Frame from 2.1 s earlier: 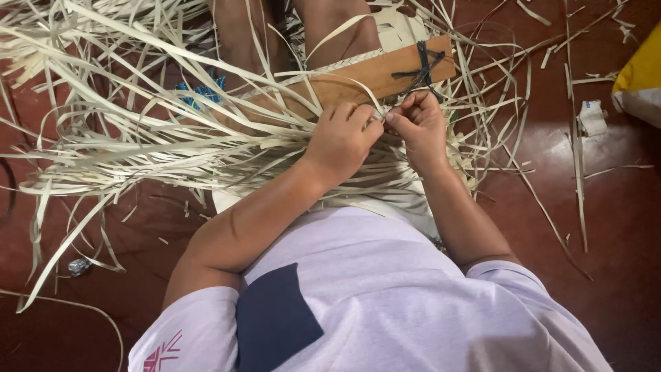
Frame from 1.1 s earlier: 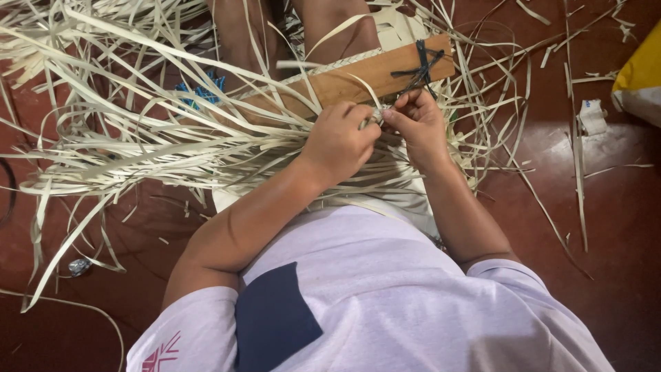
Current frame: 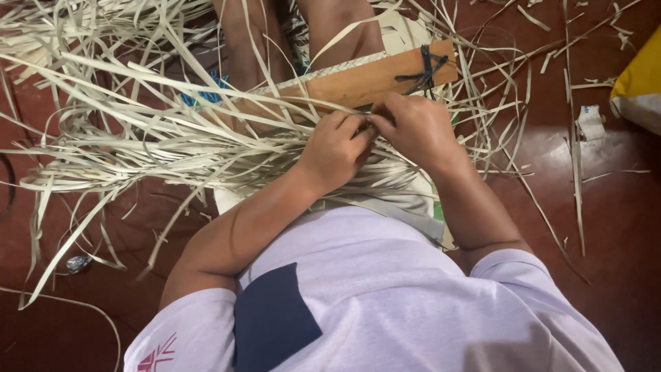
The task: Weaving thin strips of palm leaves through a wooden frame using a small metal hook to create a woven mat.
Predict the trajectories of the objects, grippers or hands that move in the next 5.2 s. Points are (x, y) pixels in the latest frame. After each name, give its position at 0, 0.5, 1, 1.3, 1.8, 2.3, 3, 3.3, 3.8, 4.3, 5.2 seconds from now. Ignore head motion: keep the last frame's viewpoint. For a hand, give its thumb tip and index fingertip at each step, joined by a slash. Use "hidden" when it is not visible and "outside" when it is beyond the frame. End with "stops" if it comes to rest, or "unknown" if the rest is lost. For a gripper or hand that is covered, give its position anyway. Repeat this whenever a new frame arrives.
thin palm leaf strip: (336, 106) (359, 76) (390, 96) (397, 112) (399, 116) (396, 117) hidden hidden hidden hidden hidden
left hand: (375, 139)/(375, 131) (378, 131)/(371, 136) (380, 135)/(367, 145) (376, 133)/(367, 147) (378, 131)/(370, 143) (377, 132)/(371, 141) (382, 130)/(372, 139) (382, 131)/(375, 138) stops
right hand: (374, 118)/(386, 112) (369, 109)/(379, 105) (386, 109)/(393, 97) (457, 118)/(408, 107) (405, 121)/(414, 130) (402, 123)/(400, 115) (390, 128)/(390, 120) (388, 125)/(391, 120) (388, 120)/(390, 115) (386, 124)/(389, 119) (392, 116)/(390, 112)

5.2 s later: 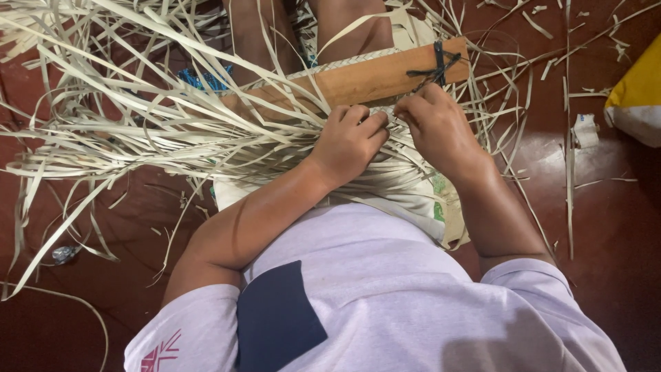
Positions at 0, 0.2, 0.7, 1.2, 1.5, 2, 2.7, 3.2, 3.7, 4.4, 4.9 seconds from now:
right hand: (401, 113)/(399, 108) (398, 110)/(398, 107) (398, 114)/(397, 110) (398, 115)/(400, 107) (395, 116)/(401, 104) (398, 113)/(418, 110) (394, 118)/(422, 108) (393, 114)/(419, 105) (399, 109)/(423, 101) (401, 107)/(420, 102) (396, 110)/(418, 98)

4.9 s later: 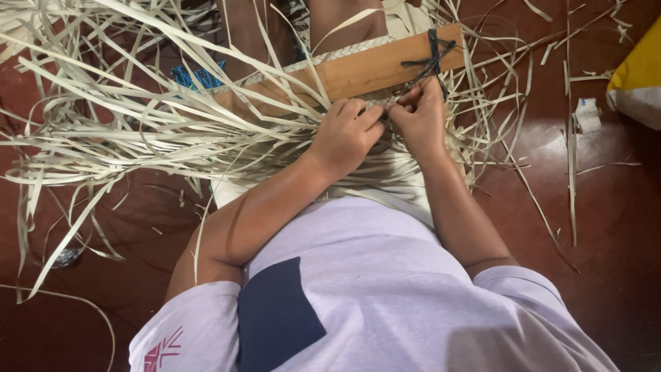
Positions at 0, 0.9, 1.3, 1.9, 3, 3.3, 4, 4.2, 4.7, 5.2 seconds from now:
thin palm leaf strip: hidden hidden hidden hidden hidden hidden (402, 125) (405, 131) (425, 140) (417, 84)
left hand: (385, 116)/(378, 126) (386, 116)/(375, 127) (383, 117)/(376, 127) (384, 115)/(375, 127) (377, 118)/(376, 124) (377, 130)/(375, 126) (372, 137)/(368, 134) (386, 148)/(386, 114) (386, 118)/(385, 120) (379, 116)/(380, 105)
right hand: (392, 106)/(413, 93) (395, 105)/(416, 95) (393, 106)/(412, 96) (390, 103)/(410, 97) (416, 104)/(430, 102) (399, 118)/(407, 114) (394, 125)/(396, 115) (394, 126)/(397, 119) (408, 120)/(413, 117) (402, 74)/(404, 64)

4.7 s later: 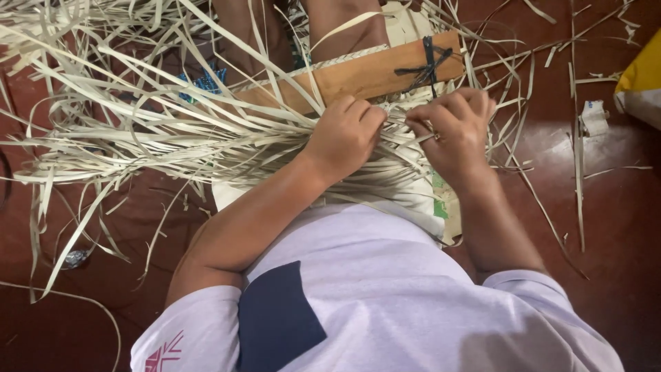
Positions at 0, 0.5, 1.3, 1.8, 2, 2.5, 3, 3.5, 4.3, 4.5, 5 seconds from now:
wooden frame with palm-leaf weaving: (338, 80) (340, 76) (343, 67) (344, 64) (343, 64) (341, 65) (339, 70) stops
thin palm leaf strip: (423, 137) (414, 81) (408, 38) (404, 21) (404, 18) (389, 21) (413, 40) (404, 52) (461, 13) (464, 11) (469, 12)
left hand: (384, 115)/(382, 118) (377, 114)/(378, 103) (371, 75)/(368, 71) (366, 75)/(370, 69) (368, 77)/(367, 71) (371, 78)/(375, 69) (371, 81)/(372, 74) (376, 81)/(372, 80) (372, 86)/(370, 82) stops
right hand: (407, 118)/(411, 115) (399, 72)/(400, 61) (393, 87)/(399, 85) (389, 63)/(384, 56) (390, 65)/(388, 62) (395, 69)/(389, 64) (393, 75)/(408, 73) (404, 85)/(407, 75) (389, 77)/(390, 71) (389, 79)/(388, 72) (390, 77)/(382, 71)

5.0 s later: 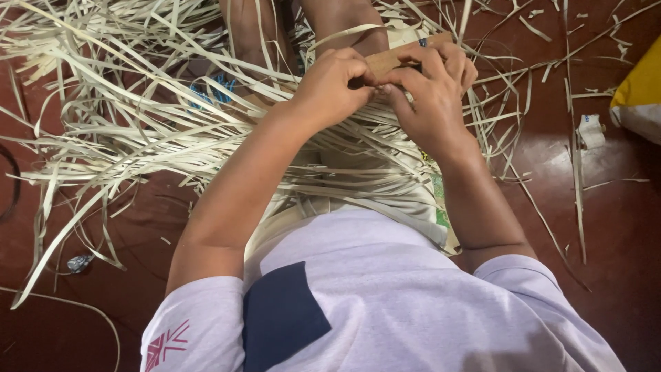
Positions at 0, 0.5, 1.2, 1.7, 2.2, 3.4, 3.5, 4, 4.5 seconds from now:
thin palm leaf strip: (464, 24) (445, 47) (427, 60) (397, 62) (395, 58) (388, 88) (388, 86) (397, 57) (412, 68)
left hand: (370, 94)/(366, 90) (371, 92)/(371, 88) (370, 93)/(371, 89) (372, 94)/(368, 92) (370, 97)/(374, 91) (375, 100)/(378, 93) (375, 100)/(379, 95) (376, 101)/(381, 93) (374, 101)/(373, 90)
right hand: (389, 85)/(382, 79) (392, 95)/(393, 90) (388, 94)/(384, 82) (383, 94)/(385, 91) (384, 96)/(387, 88) (390, 85)/(397, 75) (389, 88)/(396, 77) (392, 71)/(399, 54) (415, 29)/(411, 6)

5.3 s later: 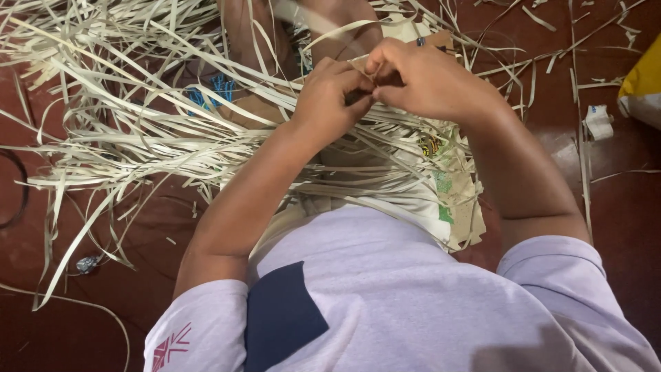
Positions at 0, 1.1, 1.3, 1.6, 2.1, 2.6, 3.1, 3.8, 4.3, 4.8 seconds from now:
thin palm leaf strip: (356, 59) (352, 23) (394, 35) (328, 46) (353, 51) (359, 44) (364, 82) (365, 59) (389, 46) (402, 46)
left hand: (369, 99)/(368, 90) (371, 99)/(372, 88) (368, 98)/(372, 85) (365, 98)/(369, 85) (365, 99)/(364, 92) (369, 84)/(369, 79) (362, 90)/(373, 82) (360, 75)/(369, 61) (371, 95)/(371, 89) (369, 95)/(373, 90)
right hand: (384, 97)/(376, 70) (370, 65)/(362, 56) (386, 44)/(381, 31) (390, 93)/(386, 83) (385, 99)/(383, 89) (378, 100)/(377, 91) (382, 102)/(377, 90) (377, 99)/(377, 91) (401, 86)/(393, 71) (387, 88)/(385, 81)

